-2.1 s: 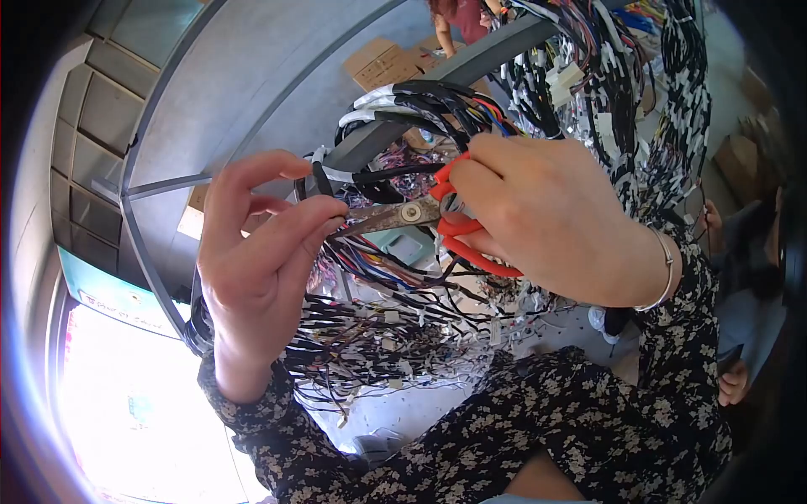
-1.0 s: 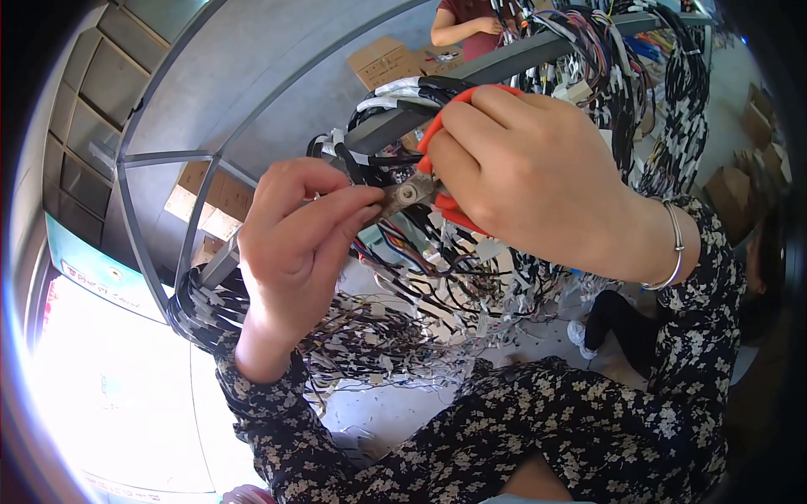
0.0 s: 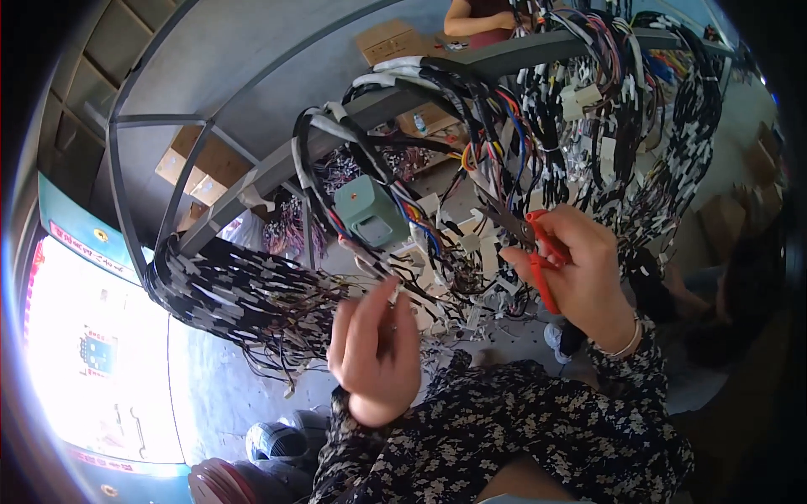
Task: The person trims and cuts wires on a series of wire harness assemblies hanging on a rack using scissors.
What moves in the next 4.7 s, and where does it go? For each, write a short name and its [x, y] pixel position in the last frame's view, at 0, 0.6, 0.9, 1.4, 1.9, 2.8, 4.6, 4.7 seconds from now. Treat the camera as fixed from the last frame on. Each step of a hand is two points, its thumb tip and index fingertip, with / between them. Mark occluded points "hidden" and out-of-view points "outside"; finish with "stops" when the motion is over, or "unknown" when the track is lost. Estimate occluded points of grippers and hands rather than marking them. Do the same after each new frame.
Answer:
red-handled scissors: [530, 237] [459, 223] [430, 223] [400, 215] [399, 215] [544, 235] [543, 264] [542, 256]
black taped wire harness: [378, 170] [374, 175] [351, 176] [340, 168] [345, 165] [375, 168] [397, 172] [396, 171]
left hand: [411, 290]/[393, 272] [375, 226]/[376, 202] [336, 229]/[355, 200] [320, 237]/[337, 210] [323, 233]/[339, 206] [374, 237]/[391, 189] [465, 274]/[450, 260] [466, 268]/[450, 257]
right hand: [512, 256]/[538, 232] [462, 245]/[474, 210] [444, 245]/[451, 204] [414, 225]/[422, 186] [410, 221]/[423, 181] [490, 241]/[512, 226] [506, 271]/[514, 260] [503, 265]/[511, 255]

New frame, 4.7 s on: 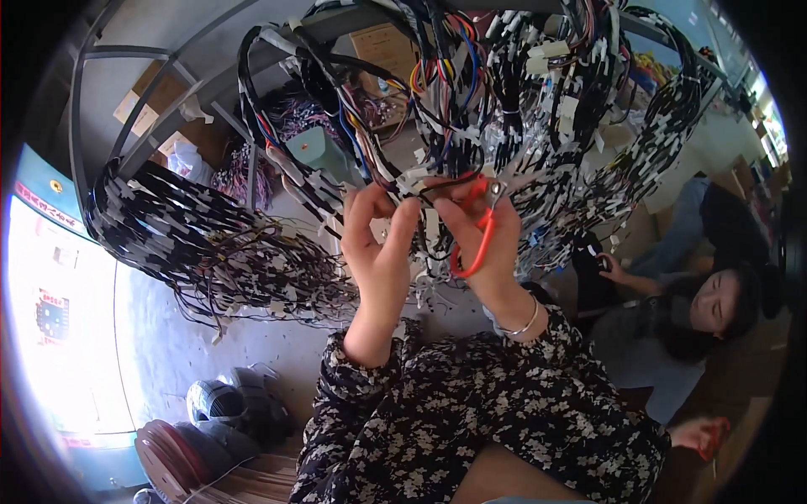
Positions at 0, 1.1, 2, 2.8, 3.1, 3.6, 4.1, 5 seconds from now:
red-handled scissors: [489, 202] [566, 207] [600, 216] [536, 247] [540, 225] [583, 239] [499, 253] [645, 260]
black taped wire harness: [343, 94] [336, 89] [277, 116] [330, 101] [330, 101] [333, 90] [325, 99] [292, 106]
left hand: [404, 202]/[388, 190] [410, 213]/[397, 208] [349, 252]/[325, 212] [382, 242]/[368, 225] [409, 253]/[406, 245] [417, 256]/[398, 223] [408, 264]/[419, 260] [366, 300]/[361, 274]
right hand: [445, 206]/[455, 196] [510, 180]/[526, 184] [537, 234]/[557, 224] [488, 256]/[509, 243] [505, 219]/[520, 220] [562, 226]/[574, 232] [472, 243]/[482, 236] [622, 240]/[629, 242]

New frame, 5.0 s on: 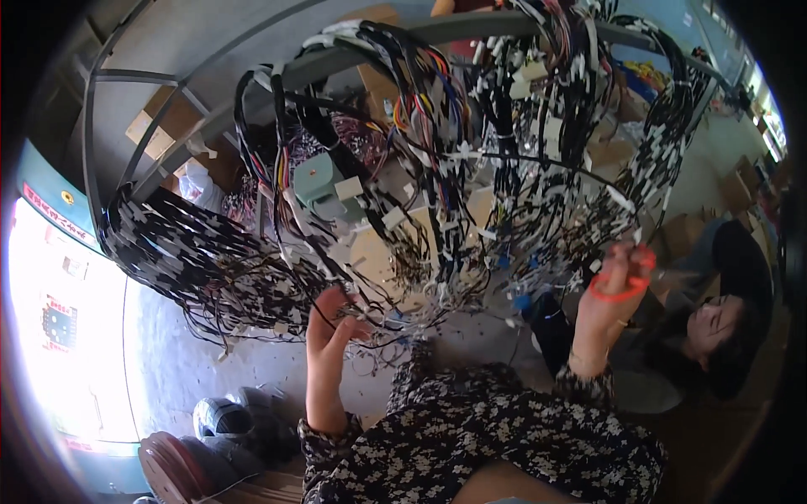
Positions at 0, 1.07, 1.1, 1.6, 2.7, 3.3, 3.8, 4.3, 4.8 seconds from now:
red-handled scissors: [637, 273] [457, 299] [431, 284] [452, 228] [465, 256] [357, 272] [352, 263] [354, 269] [356, 272]
black taped wire harness: [280, 145] [249, 140] stops
black taped wire harness: [340, 111] [332, 154] [330, 153] [335, 167] [297, 183] [321, 177] [325, 177] [329, 182] [329, 184]
left hand: [356, 324]/[352, 300] [353, 199]/[355, 155] [360, 199]/[359, 155] [340, 228]/[317, 195] [286, 228]/[297, 195] [309, 225]/[326, 179] stops
right hand: [611, 255]/[620, 257] [426, 281]/[438, 277] [413, 271]/[424, 264] [427, 209]/[442, 207] [409, 249]/[444, 227] [323, 304]/[361, 296] [321, 291]/[362, 289] [321, 300]/[367, 304] [323, 298]/[366, 303]

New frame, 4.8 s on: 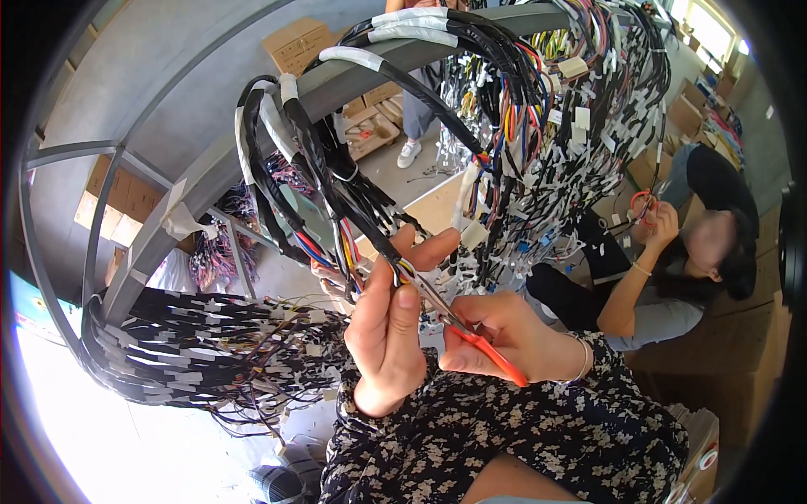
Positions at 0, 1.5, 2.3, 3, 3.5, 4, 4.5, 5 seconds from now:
red-handled scissors: [454, 320] [508, 255] [492, 228] [500, 190] [496, 174] [476, 179] [492, 194] [505, 228]
black taped wire harness: [368, 224] [366, 210] [361, 199] [360, 186] [360, 177] [348, 182] [365, 173] [385, 190]
left hand: [403, 288]/[396, 229] [403, 276]/[380, 232] [382, 228]/[387, 230] [384, 209]/[384, 177] [377, 205]/[395, 182] [437, 275]/[435, 278] [388, 373]/[368, 347] [386, 238]/[334, 218]
right hand: [439, 366]/[468, 347] [434, 275]/[463, 244] [427, 253]/[439, 231] [450, 232]/[444, 225] [448, 217]/[450, 212] [419, 204]/[435, 199] [435, 219]/[444, 202] [455, 248]/[472, 214]

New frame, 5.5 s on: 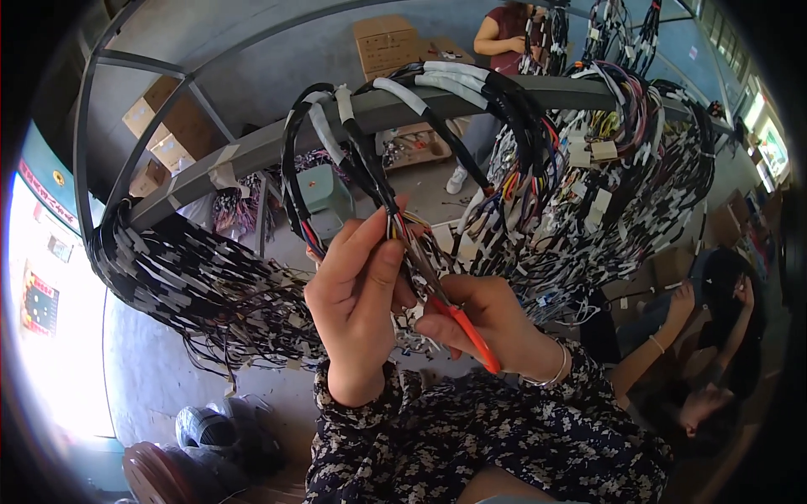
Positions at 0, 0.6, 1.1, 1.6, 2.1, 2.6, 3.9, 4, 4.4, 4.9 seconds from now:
red-handled scissors: [438, 296] [441, 298] [434, 288] [438, 289] [566, 268] [464, 260] [498, 222] [502, 224] [508, 210] [503, 226]
black taped wire harness: [378, 183] [381, 183] [380, 179] [378, 178] [385, 167] [388, 172] [383, 184] [387, 187] [392, 184] [395, 179]
left hand: [391, 246]/[391, 208] [396, 249]/[395, 207] [391, 251]/[389, 210] [392, 251]/[386, 214] [395, 248]/[395, 214] [393, 226]/[386, 206] [386, 222]/[397, 215] [379, 240]/[386, 224] [387, 218]/[396, 209] [416, 205]/[433, 203]
right hand: [415, 330]/[433, 325] [412, 323]/[434, 325] [401, 313]/[437, 323] [397, 306]/[420, 311] [509, 270]/[491, 286] [403, 263]/[421, 230] [425, 267]/[426, 232] [433, 265]/[434, 230] [442, 257]/[442, 230] [431, 267]/[442, 242]

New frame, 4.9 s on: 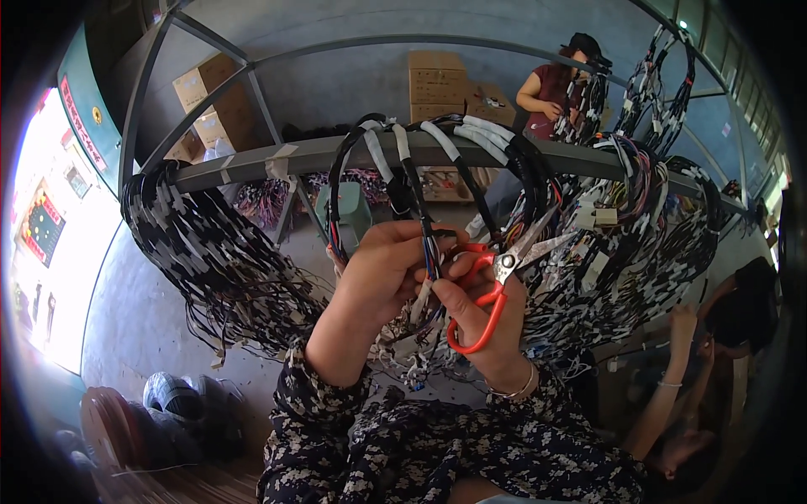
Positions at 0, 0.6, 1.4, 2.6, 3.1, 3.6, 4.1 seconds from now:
red-handled scissors: [503, 266] [463, 291] [427, 362] [581, 244] [499, 349] [445, 340] [446, 340]
black taped wire harness: [421, 208] [407, 210] [383, 215] [371, 208] stops
black wire harness with white tape: [475, 189] [475, 189] [475, 189] [405, 213] [400, 222] [407, 223] [406, 224]
left hand: [434, 234]/[449, 235] [414, 242]/[408, 234] [363, 265]/[377, 247] [452, 302]/[420, 258] [417, 289]/[413, 248] [423, 301]/[420, 246] [425, 301]/[423, 247]
right hand: [436, 288]/[449, 269] [414, 292]/[436, 282] [396, 348]/[412, 331] [515, 245]/[537, 224] [485, 359]/[490, 348] [422, 369]/[451, 369] [422, 367]/[452, 374]

